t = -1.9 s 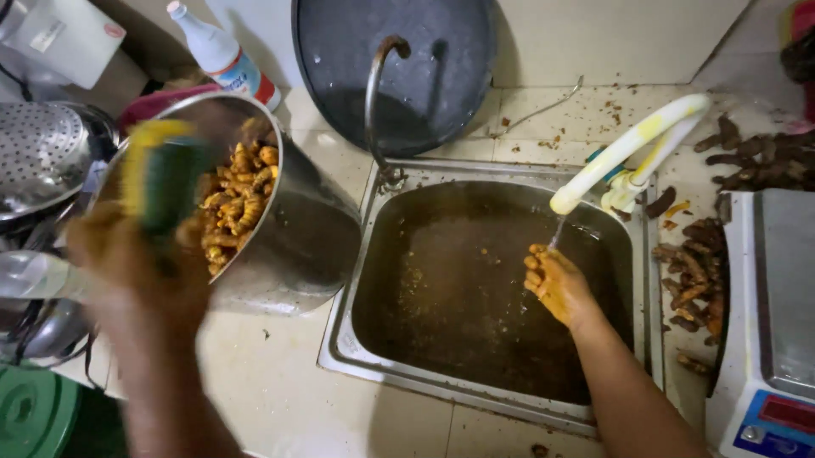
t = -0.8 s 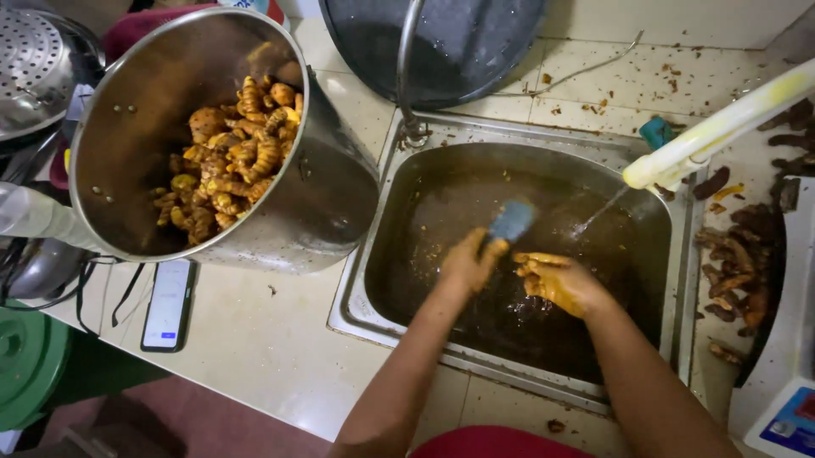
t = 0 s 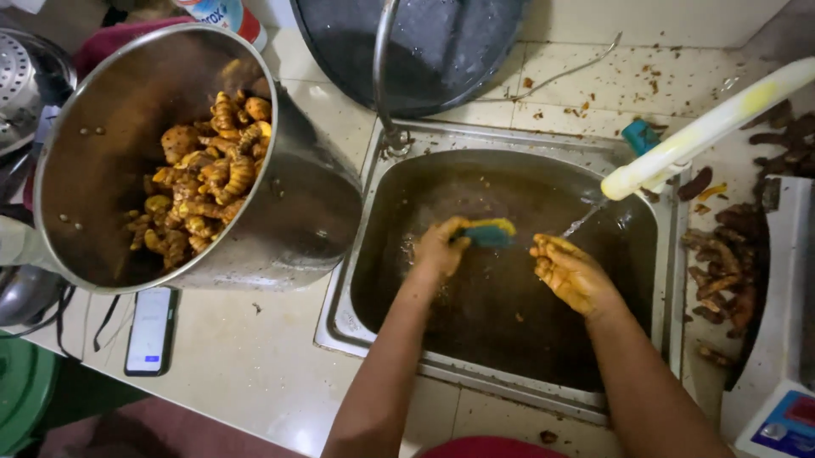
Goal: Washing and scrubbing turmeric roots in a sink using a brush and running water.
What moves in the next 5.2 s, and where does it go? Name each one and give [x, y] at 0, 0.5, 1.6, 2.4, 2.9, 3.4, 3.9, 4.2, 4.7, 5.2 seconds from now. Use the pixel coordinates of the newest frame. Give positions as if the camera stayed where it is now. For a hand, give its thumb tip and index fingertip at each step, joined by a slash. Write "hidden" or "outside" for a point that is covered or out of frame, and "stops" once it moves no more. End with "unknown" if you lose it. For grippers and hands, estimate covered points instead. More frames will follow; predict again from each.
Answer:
teal scrub brush with yellow bristles: [485, 233] [462, 232] [509, 231] [511, 239] [482, 232] [472, 233] [506, 224] [509, 254] [185, 225] [405, 260]
small turmeric root pieces: [545, 260] [541, 253] [535, 257] [546, 253] [546, 244] [532, 254] [523, 252] hidden hidden hidden
left hand: [466, 239]/[467, 227] [443, 244]/[440, 231] [517, 245]/[504, 221] [496, 250]/[493, 232] [469, 244]/[461, 232] [459, 246]/[452, 235] [523, 268]/[494, 247] [488, 284]/[480, 258] [189, 268]/[144, 209] [408, 298]/[412, 271]
right hand: [547, 249]/[540, 237] [542, 246]/[535, 237] [539, 247]/[530, 242] [548, 241]/[544, 251] [544, 243]/[541, 238] [530, 252]/[525, 239] [519, 259]/[516, 245] [526, 260]/[526, 252] [509, 297]/[513, 293] [517, 257]/[502, 287]

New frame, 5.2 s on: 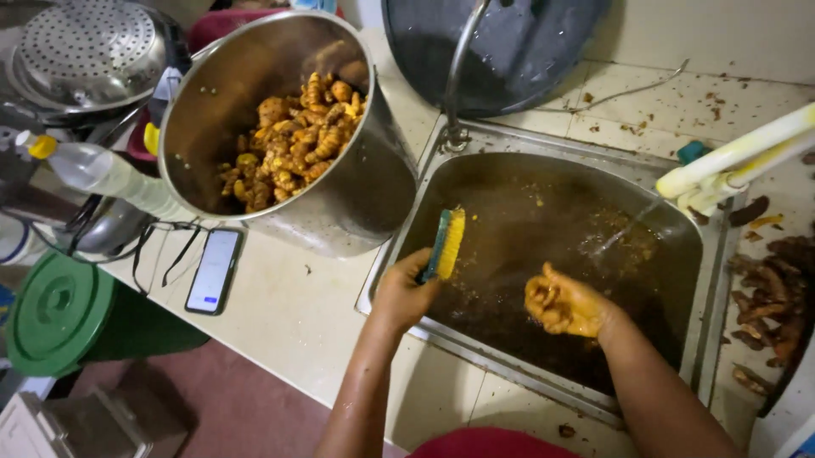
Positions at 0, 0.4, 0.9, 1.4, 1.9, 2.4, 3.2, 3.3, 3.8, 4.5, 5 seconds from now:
teal scrub brush with yellow bristles: [446, 244] [511, 237] [586, 233] [581, 231] [592, 207] [595, 200] [579, 267] [572, 256] [560, 265] [589, 206] [586, 236]
knobby turmeric root pieces: [548, 303] [597, 264] [594, 263] [601, 257] [607, 251] [598, 250] [616, 249] [611, 245] [610, 245] [597, 244] [602, 253]
left hand: [443, 280]/[450, 256] [514, 268]/[504, 229] [593, 280]/[591, 231] [579, 266]/[567, 217] [596, 231]/[577, 209] [601, 227]/[581, 209] [567, 290]/[565, 266] [562, 282]/[560, 251] [552, 287]/[545, 264] [586, 235]/[574, 202] [565, 272]/[581, 238]
right hand: [549, 264]/[530, 291] [614, 234]/[581, 215] [597, 225]/[575, 227] [622, 222]/[602, 227] [628, 232]/[613, 212] [604, 231]/[603, 233] [625, 239]/[629, 227] [619, 234]/[621, 223] [621, 239]/[630, 226] [592, 244]/[591, 237] [606, 248]/[601, 244]

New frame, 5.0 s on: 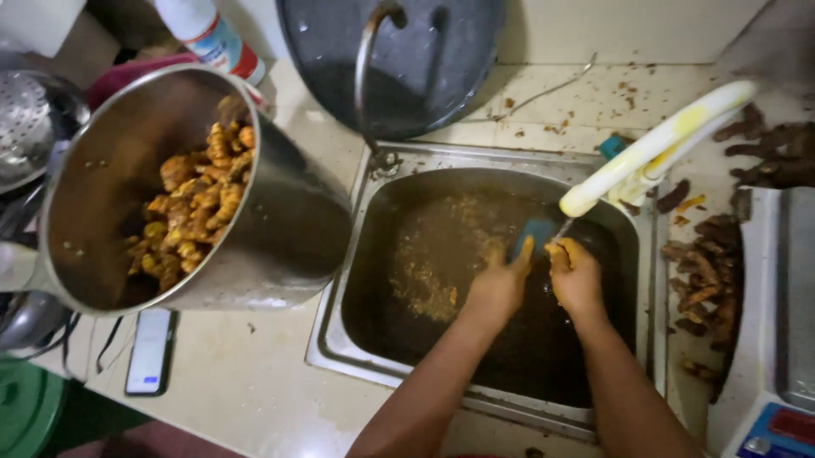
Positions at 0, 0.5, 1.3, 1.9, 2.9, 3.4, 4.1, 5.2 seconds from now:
teal scrub brush with yellow bristles: [534, 239] [537, 223] [513, 265] [494, 226] [511, 235] [519, 236] [518, 231] [528, 239]
knobby turmeric root pieces: [555, 251] [547, 259] [562, 245] [533, 246] [532, 263] [535, 264] [532, 267] [545, 255]
left hand: [520, 277]/[530, 241] [525, 260]/[532, 229] [496, 308]/[510, 272] [490, 256]/[486, 228] [502, 269]/[508, 238] [513, 266]/[511, 235] [511, 263]/[512, 229] [519, 272]/[524, 241]
right hand: [558, 245]/[553, 241] [548, 253]/[546, 244] [567, 244]/[558, 236] [529, 255]/[533, 237] [523, 251]/[525, 244] [530, 256]/[528, 247] [524, 260]/[527, 244] [534, 247]/[537, 233]

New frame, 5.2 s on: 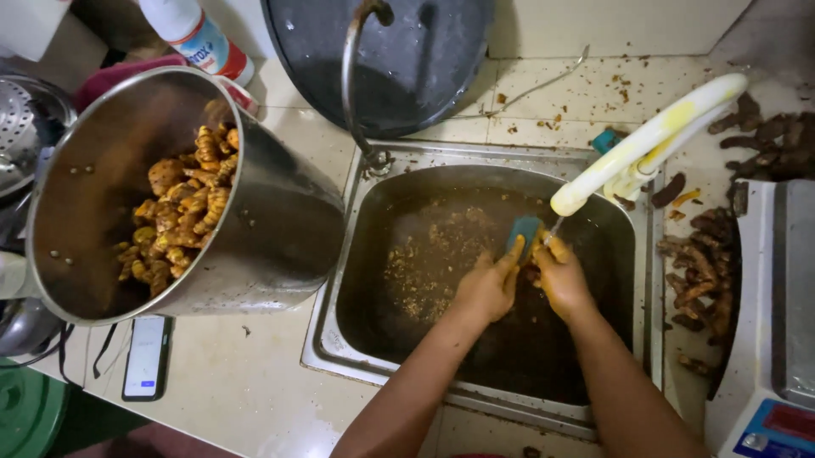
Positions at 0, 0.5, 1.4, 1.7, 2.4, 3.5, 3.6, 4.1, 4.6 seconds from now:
teal scrub brush with yellow bristles: [523, 239] [512, 217] [534, 229] [514, 206] [10, 183] [536, 229] [516, 235] [519, 230] [533, 212]
left hand: [515, 273]/[519, 242] [501, 254]/[503, 218] [528, 269]/[537, 238] [531, 231]/[501, 196] [82, 220]/outside [526, 255]/[526, 228] [513, 263]/[509, 232] [528, 258]/[508, 221] [538, 237]/[522, 209]
right hand: [530, 246]/[533, 232] [539, 243]/[531, 231] [545, 239]/[540, 234] [529, 247]/[523, 241] [533, 250]/[523, 233] [552, 230]/[531, 233] [547, 227]/[532, 233] [556, 243]/[538, 231] [555, 233]/[551, 226]

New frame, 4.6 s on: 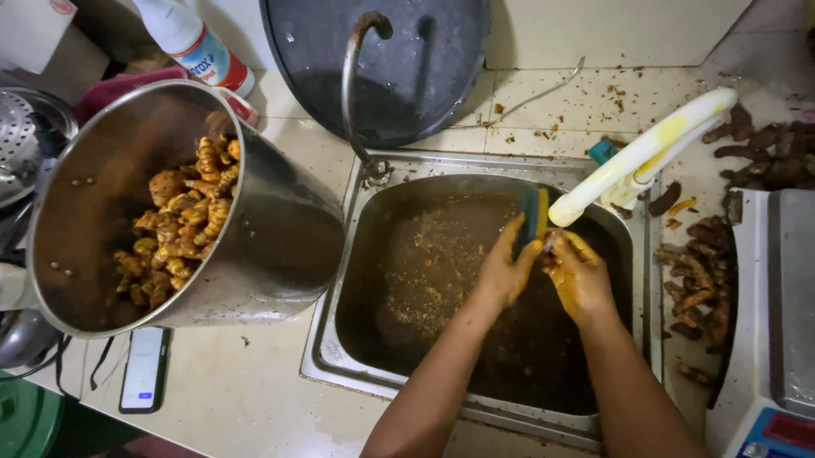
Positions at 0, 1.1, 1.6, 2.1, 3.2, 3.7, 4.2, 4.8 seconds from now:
teal scrub brush with yellow bristles: [534, 218] [530, 235] [535, 224] [519, 255] [531, 249] [533, 235] [526, 234] [522, 230]
knobby turmeric root pieces: [551, 251] [547, 251] [545, 255] [552, 241] [550, 247] [543, 259] [538, 260] [542, 249]
left hand: [538, 243]/[522, 214] [525, 274]/[520, 238] [529, 265]/[526, 226] [511, 296]/[515, 261] [526, 283]/[522, 249] [527, 272]/[527, 240] [523, 270]/[522, 237] [520, 263]/[518, 228]
right hand: [555, 238]/[551, 231] [542, 249]/[546, 237] [539, 251]/[542, 241] [553, 244]/[555, 233] [546, 251]/[550, 238] [533, 253]/[541, 241] [532, 256]/[537, 243] [535, 249]/[539, 230]

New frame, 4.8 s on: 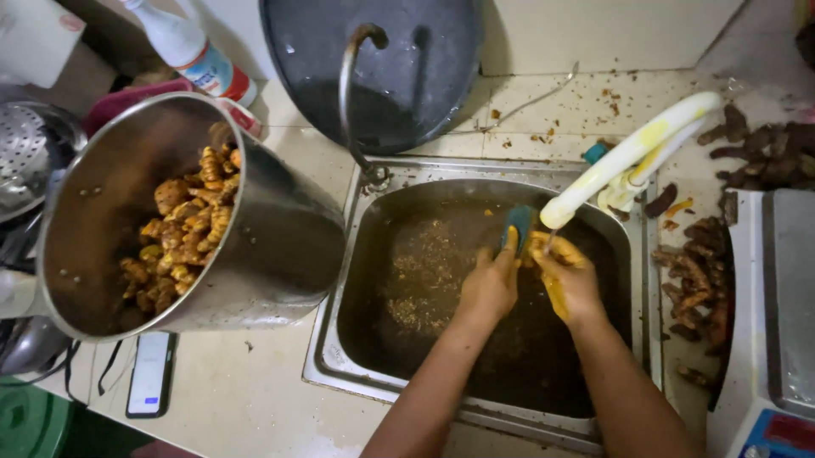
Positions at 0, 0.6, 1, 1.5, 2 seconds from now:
teal scrub brush with yellow bristles: [516, 233] [510, 235] [515, 241] [514, 251] [495, 234]
left hand: [515, 266]/[512, 231] [511, 273]/[503, 236] [512, 277]/[507, 241] [501, 290]/[505, 255] [515, 265]/[503, 263]
right hand: [530, 252]/[534, 233] [538, 250]/[541, 232] [518, 253]/[523, 243] [547, 247]/[548, 244] [510, 270]/[534, 221]

